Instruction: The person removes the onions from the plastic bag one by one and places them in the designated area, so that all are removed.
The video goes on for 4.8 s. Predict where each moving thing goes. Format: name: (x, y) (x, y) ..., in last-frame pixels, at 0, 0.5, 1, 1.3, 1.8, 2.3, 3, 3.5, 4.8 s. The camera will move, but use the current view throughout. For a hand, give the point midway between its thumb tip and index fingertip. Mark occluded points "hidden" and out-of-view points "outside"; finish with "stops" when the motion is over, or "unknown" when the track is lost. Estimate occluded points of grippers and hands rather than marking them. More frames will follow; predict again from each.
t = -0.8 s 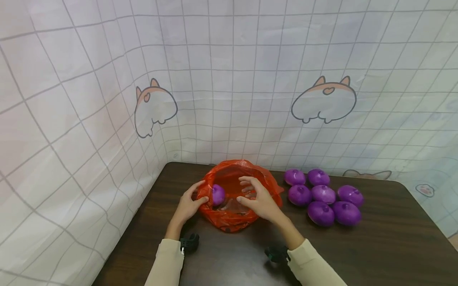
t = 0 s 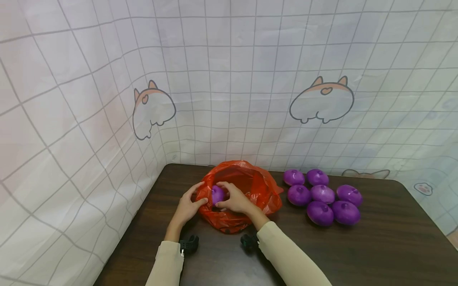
purple onion: (218, 195) (219, 195) (224, 194) (231, 193) (264, 201) (297, 208) (315, 225) (303, 231) (301, 223)
right hand: (216, 192) (215, 191) (224, 190) (232, 190) (265, 198) (297, 206) (312, 221) (301, 226) (301, 220)

